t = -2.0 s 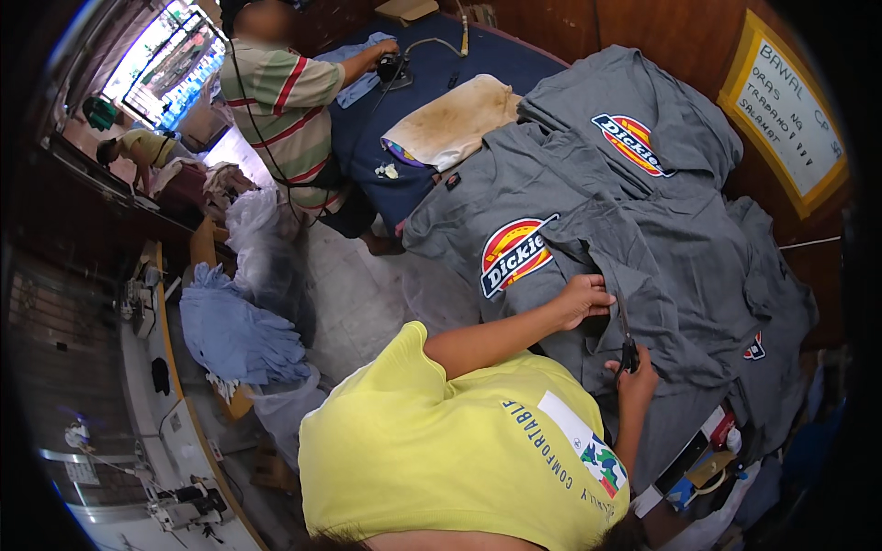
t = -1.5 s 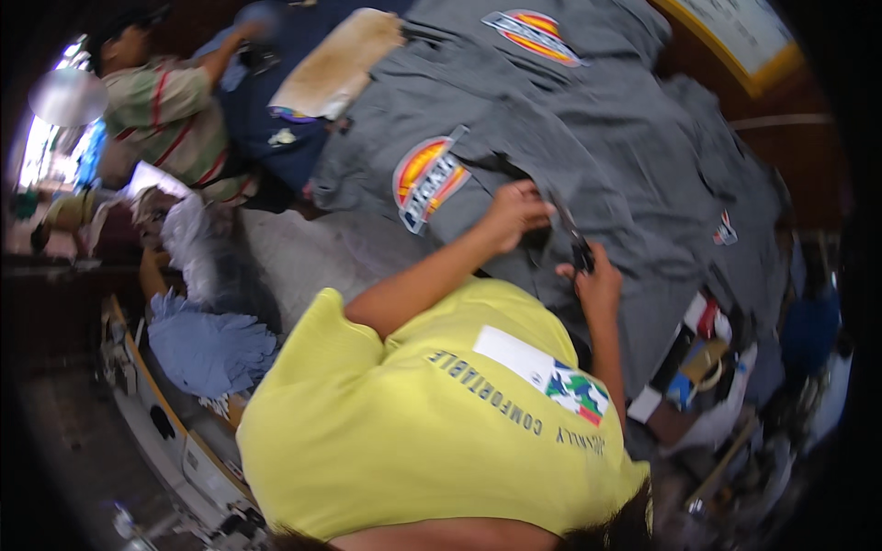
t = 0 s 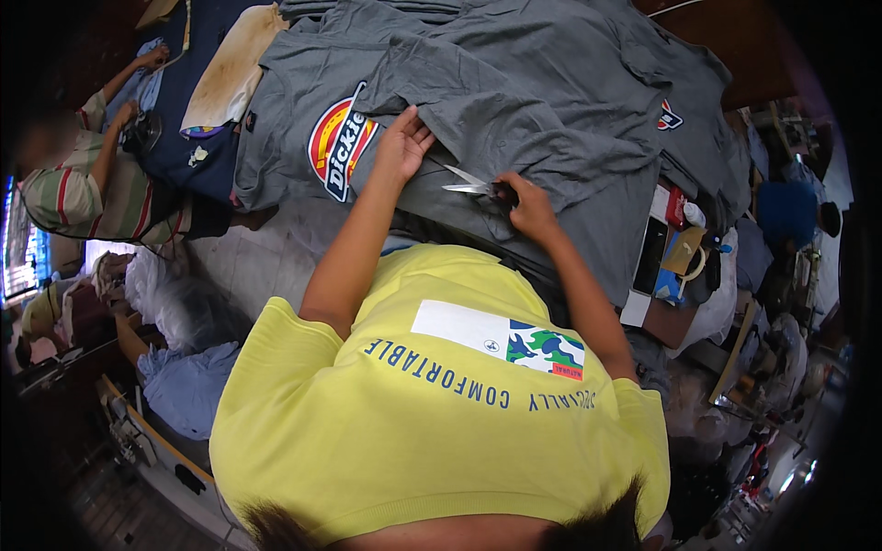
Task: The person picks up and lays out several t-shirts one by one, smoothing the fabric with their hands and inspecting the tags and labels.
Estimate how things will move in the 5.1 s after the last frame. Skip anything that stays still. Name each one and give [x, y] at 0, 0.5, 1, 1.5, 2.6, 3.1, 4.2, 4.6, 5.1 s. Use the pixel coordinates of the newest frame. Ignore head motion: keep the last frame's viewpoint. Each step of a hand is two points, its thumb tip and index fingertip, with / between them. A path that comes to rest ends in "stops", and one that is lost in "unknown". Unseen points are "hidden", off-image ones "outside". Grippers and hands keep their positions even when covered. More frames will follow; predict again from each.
black and red scissors: [489, 190] [612, 278] [645, 269] hidden hidden hidden [638, 276] stops
grey Dickies t-shirt: [551, 103] [538, 126] [533, 139] [539, 144] [523, 111] [522, 138] [532, 110] [526, 113] [523, 113]
left hand: [412, 107]/[421, 106] [404, 110]/[409, 111] [384, 108]/[385, 112] [368, 122]/[359, 108] [339, 118]/[349, 104] [323, 155]/[319, 171] [448, 153]/[439, 129] [409, 119]/[396, 105] [388, 109]/[379, 103]
right hand: [508, 200]/[501, 180] [596, 286]/[604, 260] [646, 269]/[660, 251] [629, 272]/[640, 268] [623, 272]/[624, 261] [678, 314]/[686, 290] [588, 195]/[603, 182] [622, 193]/[631, 190] [629, 196]/[641, 192]

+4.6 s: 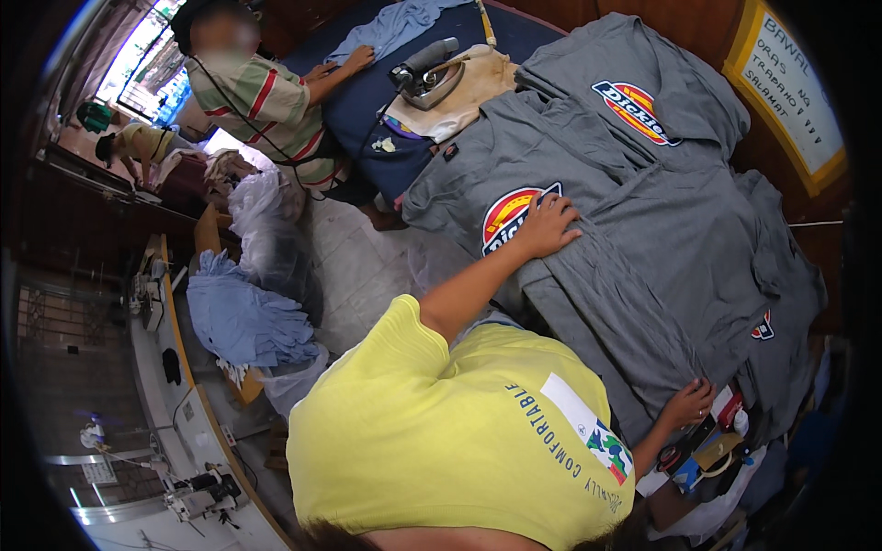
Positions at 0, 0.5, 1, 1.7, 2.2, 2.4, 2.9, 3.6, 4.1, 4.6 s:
grey Dickies t-shirt: [664, 278] [662, 277] [664, 273] [667, 276] [672, 282] [673, 287] [673, 290] [667, 270] [655, 302] [662, 300]
left hand: [579, 234]/[574, 217] [566, 215]/[561, 205] [560, 208]/[555, 203] [556, 206]/[550, 201] [554, 205]/[548, 199] [554, 205]/[548, 197] [555, 204]/[549, 197] [548, 205]/[548, 198] [551, 278]/[545, 280] [648, 221]/[639, 203]
right hand: [698, 380]/[706, 381] [702, 386]/[712, 386] [706, 397]/[712, 400] [709, 407]/[710, 409] [710, 406]/[710, 409] [708, 396]/[705, 404] [711, 412]/[705, 414] [708, 410]/[709, 408] [660, 437]/[657, 437] [726, 364]/[726, 367]

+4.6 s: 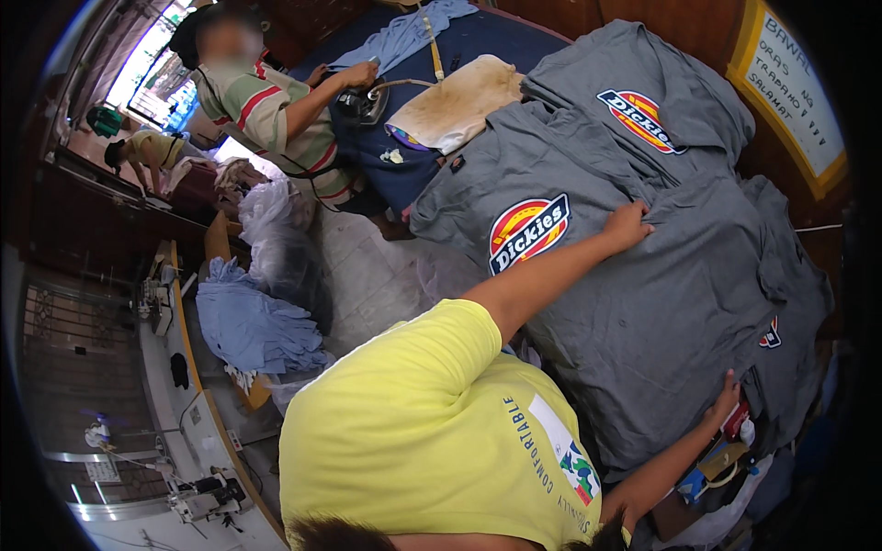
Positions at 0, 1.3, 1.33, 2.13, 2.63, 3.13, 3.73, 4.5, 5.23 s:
grey Dickies t-shirt: [668, 310] [682, 292] [676, 283] [665, 287] [664, 293] [678, 284] [698, 288] [647, 312] [632, 333]
left hand: [653, 231]/[645, 213] [675, 150]/[677, 125] [666, 154]/[663, 125] [583, 329]/[594, 316] [607, 339]/[609, 335] [653, 356]/[656, 348] [660, 346]/[674, 327] [541, 338]/[546, 328] [555, 365]/[565, 355]
right hand: [732, 373]/[733, 376] [792, 419]/[801, 411] [788, 400]/[799, 396] [664, 431]/[674, 426] [669, 427]/[674, 426] [627, 358]/[639, 338] [717, 317]/[722, 309] [648, 421]/[652, 422] [589, 438]/[602, 441]

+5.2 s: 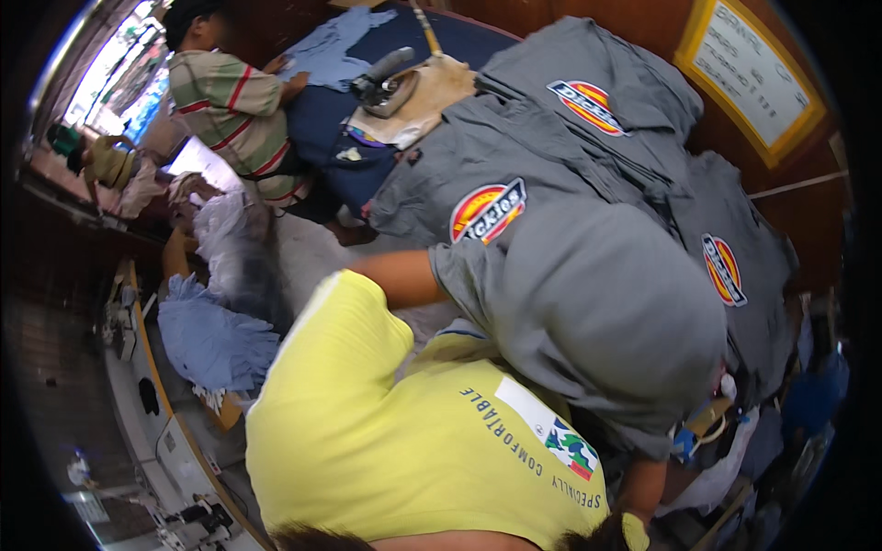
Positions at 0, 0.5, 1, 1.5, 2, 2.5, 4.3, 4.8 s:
grey Dickies t-shirt: [599, 303] [609, 337] [659, 290] [632, 287] [644, 275] [677, 283] [700, 238] [608, 292]
left hand: [529, 342]/[537, 332] [525, 301]/[562, 284] [629, 39]/[623, 19] [507, 276]/[530, 284] [551, 260]/[575, 251] [611, 312]/[622, 282] [491, 51]/[491, 43] [470, 225]/[475, 212]
right hand: [574, 410]/[587, 411] [663, 434]/[676, 412] [813, 331]/[816, 311] [615, 399]/[623, 392] [666, 383]/[671, 385] [659, 279]/[666, 266] [813, 422]/[820, 412] [640, 438]/[649, 436]

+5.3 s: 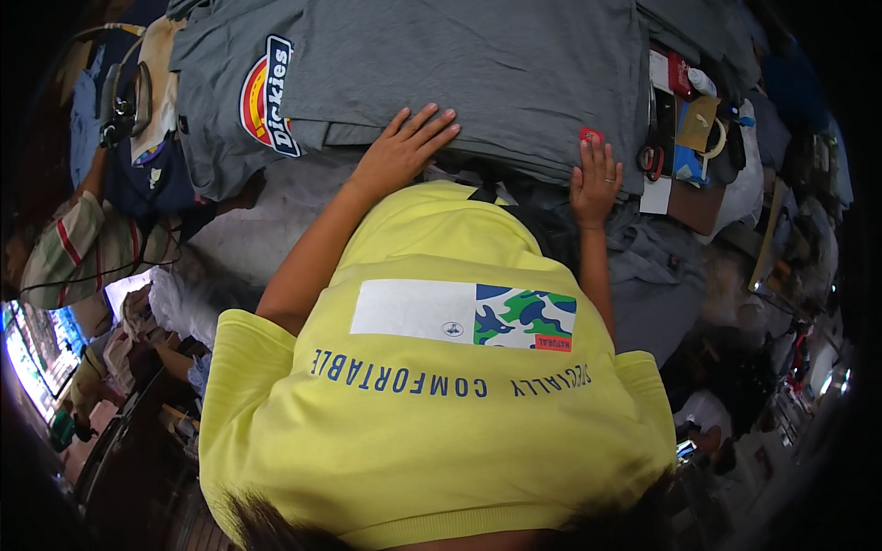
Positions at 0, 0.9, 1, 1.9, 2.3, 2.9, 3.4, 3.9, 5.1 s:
grey Dickies t-shirt: [462, 62] [483, 67] [485, 66] [483, 30] [475, 56] [468, 76] [481, 101] [467, 122] [420, 187]
left hand: [436, 164]/[457, 127] [392, 153]/[380, 114] [391, 153]/[379, 114] [309, 15]/[299, 23] [284, 157]/[281, 162] [330, 43]/[313, 25] [296, 108]/[290, 103] [386, 31]/[388, 35] [166, 188]/[233, 152]
right hand: [576, 166]/[584, 142] [585, 178]/[613, 179] [586, 179]/[616, 182] [622, 71]/[633, 70] [613, 201]/[615, 199] [582, 95]/[595, 88] [633, 200]/[634, 201] [573, 73]/[571, 88] [671, 263]/[617, 214]

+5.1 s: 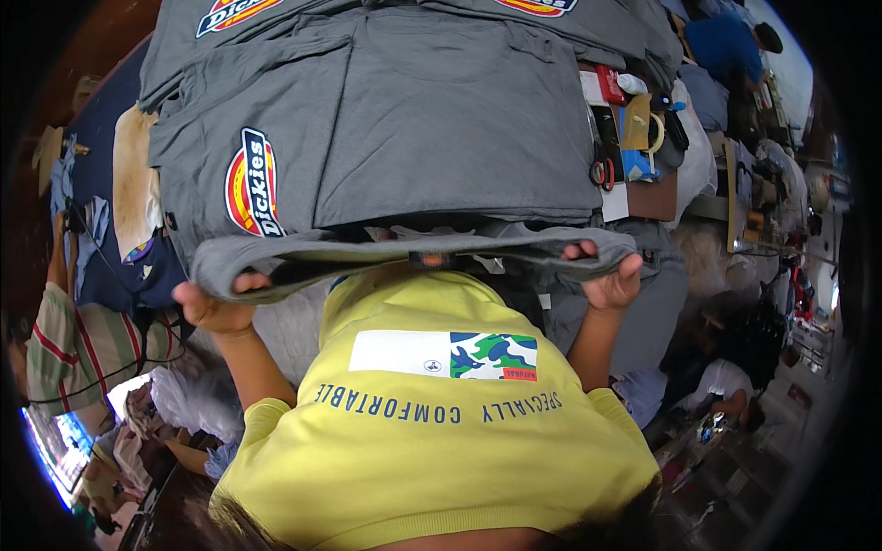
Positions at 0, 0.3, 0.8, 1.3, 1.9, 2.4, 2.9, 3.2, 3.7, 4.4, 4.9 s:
grey Dickies t-shirt: [420, 255] [421, 241] [434, 167] [433, 166] [431, 161] [431, 164] [432, 149] [441, 151] [442, 153] [442, 178] [443, 177]
left hand: [184, 283]/[245, 246] [211, 273]/[249, 243] [289, 74]/[311, 67] [294, 46]/[339, 55] [297, 74]/[320, 85] [303, 248]/[299, 234] [328, 241]/[319, 235] [328, 245]/[322, 238] [324, 257]/[327, 236] [305, 257]/[292, 258] [272, 234]/[270, 222]
right hand: [638, 260]/[582, 234] [647, 260]/[616, 232] [610, 68]/[559, 64] [560, 46]/[514, 60] [566, 70]/[536, 83] [550, 238]/[552, 226] [555, 242]/[556, 223] [547, 239]/[553, 231] [576, 235]/[585, 233] [586, 248]/[589, 241] [583, 225]/[583, 218]

